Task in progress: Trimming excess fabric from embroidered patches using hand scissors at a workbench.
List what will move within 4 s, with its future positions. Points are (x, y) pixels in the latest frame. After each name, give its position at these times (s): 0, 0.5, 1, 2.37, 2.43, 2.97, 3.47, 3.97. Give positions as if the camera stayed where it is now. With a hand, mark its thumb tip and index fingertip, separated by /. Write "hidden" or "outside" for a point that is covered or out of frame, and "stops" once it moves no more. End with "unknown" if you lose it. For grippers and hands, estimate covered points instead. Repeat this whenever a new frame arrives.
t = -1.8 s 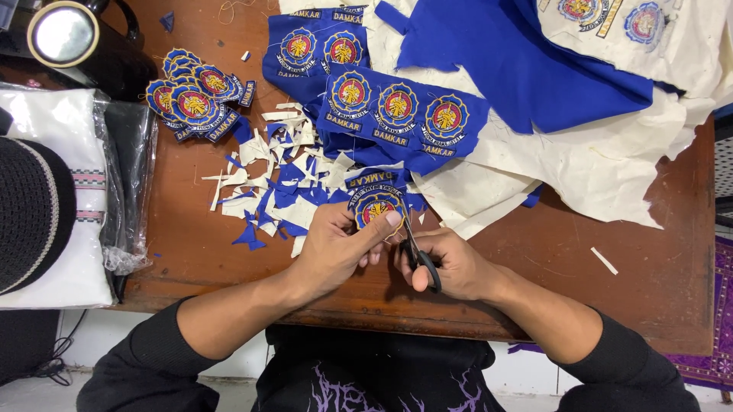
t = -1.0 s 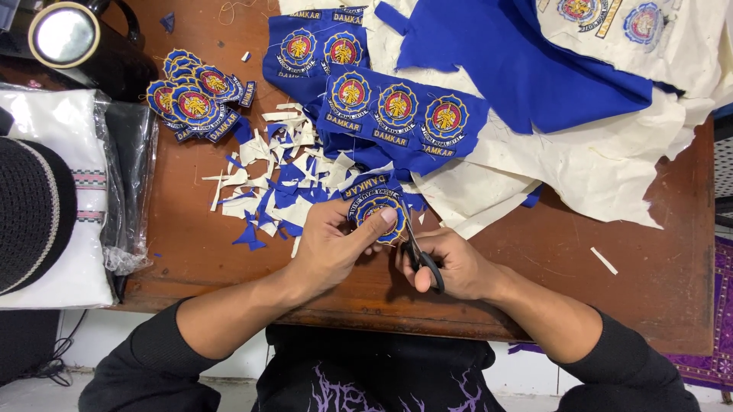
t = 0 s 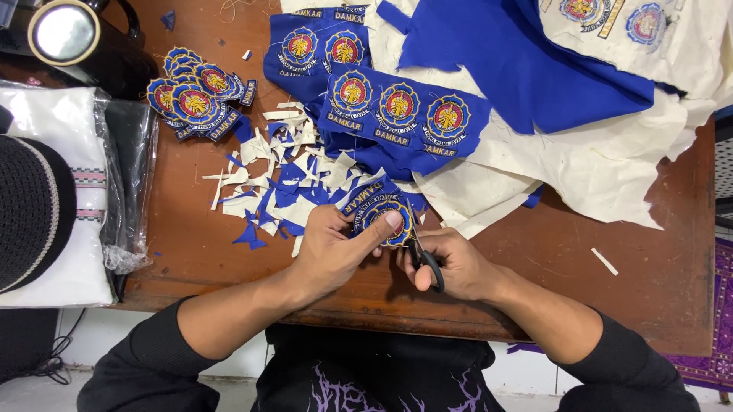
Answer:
left hand: (391, 217)/(383, 251) (389, 215)/(382, 245) (388, 215)/(378, 249) (391, 213)/(390, 234) (390, 213)/(389, 234) (390, 211)/(387, 231) (390, 206)/(384, 225) (391, 210)/(384, 234)

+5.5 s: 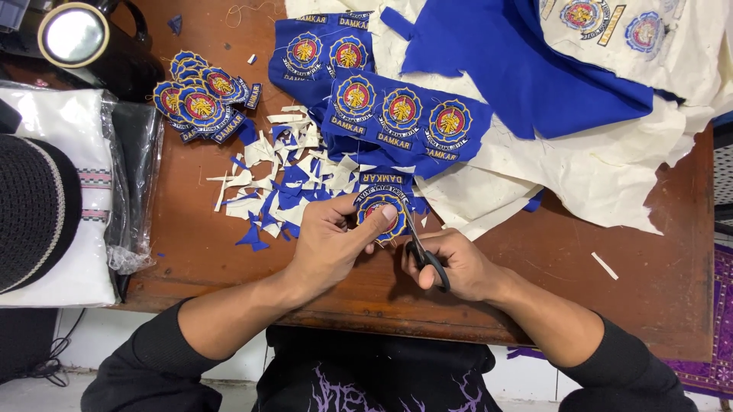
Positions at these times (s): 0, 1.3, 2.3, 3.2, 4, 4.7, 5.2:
right hand: (418, 281)/(420, 283) (435, 292)/(409, 283) (426, 283)/(406, 279) (422, 287)/(413, 281) (417, 282)/(417, 282) (427, 288)/(413, 283) (423, 286)/(412, 283)

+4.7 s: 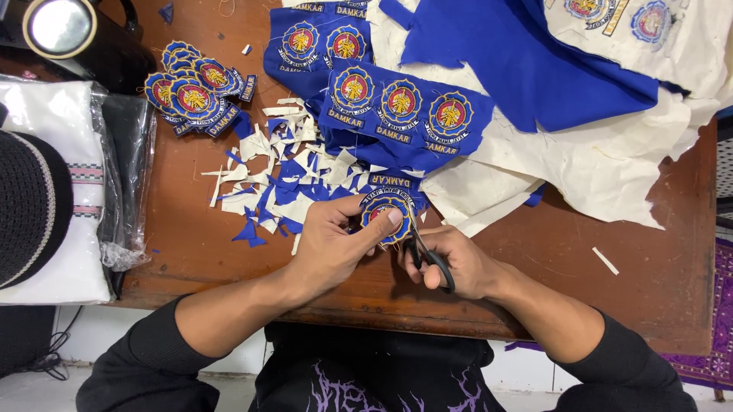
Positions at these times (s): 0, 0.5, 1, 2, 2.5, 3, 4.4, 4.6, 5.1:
blue embroidered DAMKAR patch: (388, 207) (388, 207) (388, 210) (388, 216) (389, 223) (388, 223) (390, 227) stops
left hand: (397, 215)/(395, 229) (395, 215)/(393, 230) (399, 216)/(394, 236) (398, 219)/(395, 244) (400, 223)/(396, 247) (398, 225)/(395, 246) (393, 216)/(390, 235) (394, 218)/(388, 240) (397, 215)/(387, 244)
right hand: (426, 286)/(412, 280) (422, 284)/(412, 280) (422, 282)/(412, 277) (408, 270)/(416, 276) (396, 260)/(414, 278) (395, 258)/(414, 276) (399, 265)/(419, 282) stops

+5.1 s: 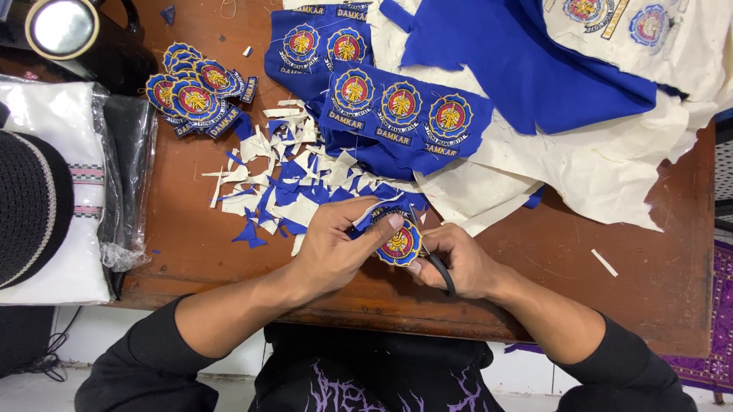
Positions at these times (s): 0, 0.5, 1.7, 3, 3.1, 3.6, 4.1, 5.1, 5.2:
black-handled scissors: (429, 254) (430, 254) (429, 254) (425, 251) (425, 251) (422, 251) (429, 249) (467, 206) (466, 205)
blue embroidered DAMKAR patch: (393, 230) (393, 229) (396, 232) (390, 228) (390, 228) (384, 225) (355, 193) (399, 215) (399, 212)
left hand: (396, 216)/(387, 245) (395, 216)/(389, 242) (394, 220)/(392, 243) (396, 216)/(402, 210) (396, 216)/(402, 210) (395, 210)/(400, 202) (368, 178)/(373, 170) (418, 224)/(413, 211) (418, 221)/(413, 207)
right hand: (400, 268)/(416, 282) (401, 265)/(421, 283) (400, 269)/(416, 281) (402, 264)/(419, 280) (401, 265)/(419, 280) (401, 264)/(419, 279) (407, 266)/(429, 275) (423, 213)/(431, 218) (425, 214)/(433, 221)

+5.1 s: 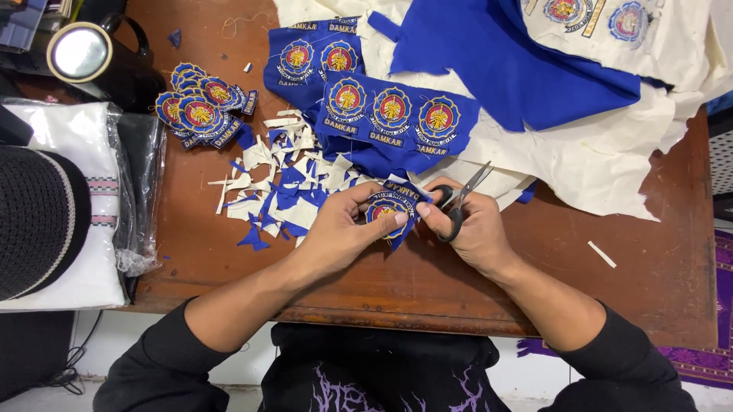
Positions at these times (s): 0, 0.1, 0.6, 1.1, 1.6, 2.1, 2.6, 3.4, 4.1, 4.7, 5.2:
black-handled scissors: (456, 200) (455, 199) (423, 219) (419, 230) stops
blue embroidered DAMKAR patch: (392, 211) (391, 208) (362, 189) (369, 196) (373, 201) stops
left hand: (408, 217)/(404, 206) (408, 215)/(404, 202) (366, 176)/(370, 174) (373, 191)/(373, 188) (377, 199)/(378, 193) (381, 201)/(380, 195) (385, 206)/(380, 193) (385, 206)/(380, 190) (373, 206)/(374, 209) (373, 200)/(374, 209) (370, 201)/(371, 208)
right hand: (415, 209)/(423, 213) (417, 209)/(425, 216) (406, 239)/(424, 248) (406, 252)/(424, 258) (408, 254)/(420, 260) (406, 253)/(418, 259) (406, 255)/(420, 258) (406, 257)/(419, 260) (405, 263)/(426, 262) stops

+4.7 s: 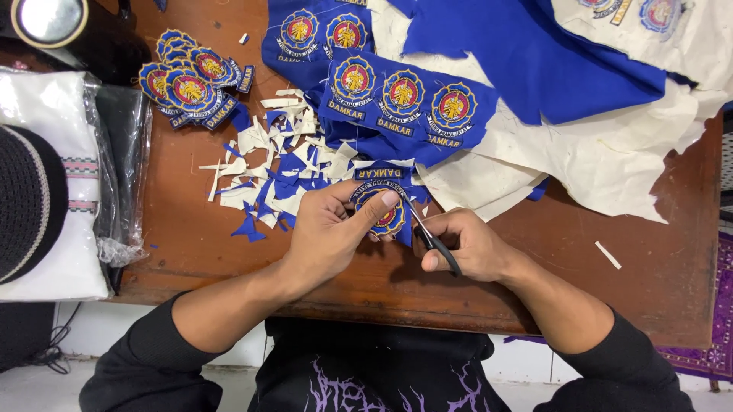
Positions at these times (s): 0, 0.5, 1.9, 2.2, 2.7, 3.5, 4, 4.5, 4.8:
black-handled scissors: (427, 233) (425, 232) (422, 235) (432, 238) (430, 250) (473, 222) (493, 203) (481, 215) (475, 211)
blue embroidered DAMKAR patch: (380, 200) (379, 198) (376, 197) (371, 183) (368, 154) (425, 217) (428, 206) (404, 202) (403, 193)
left hand: (382, 196)/(382, 204) (379, 196)/(379, 203) (384, 190)/(385, 197) (368, 183)/(367, 188) (367, 170)/(361, 154) (411, 220)/(415, 207) (438, 188)/(438, 186) (418, 187)/(413, 191) (422, 173)/(413, 182)
right hand: (414, 263)/(436, 261) (411, 262)/(436, 259) (408, 264)/(431, 263) (409, 255)/(434, 262) (410, 264)/(440, 265) (439, 226)/(440, 211) (450, 220)/(454, 211) (436, 252)/(437, 228) (437, 239)/(428, 209)

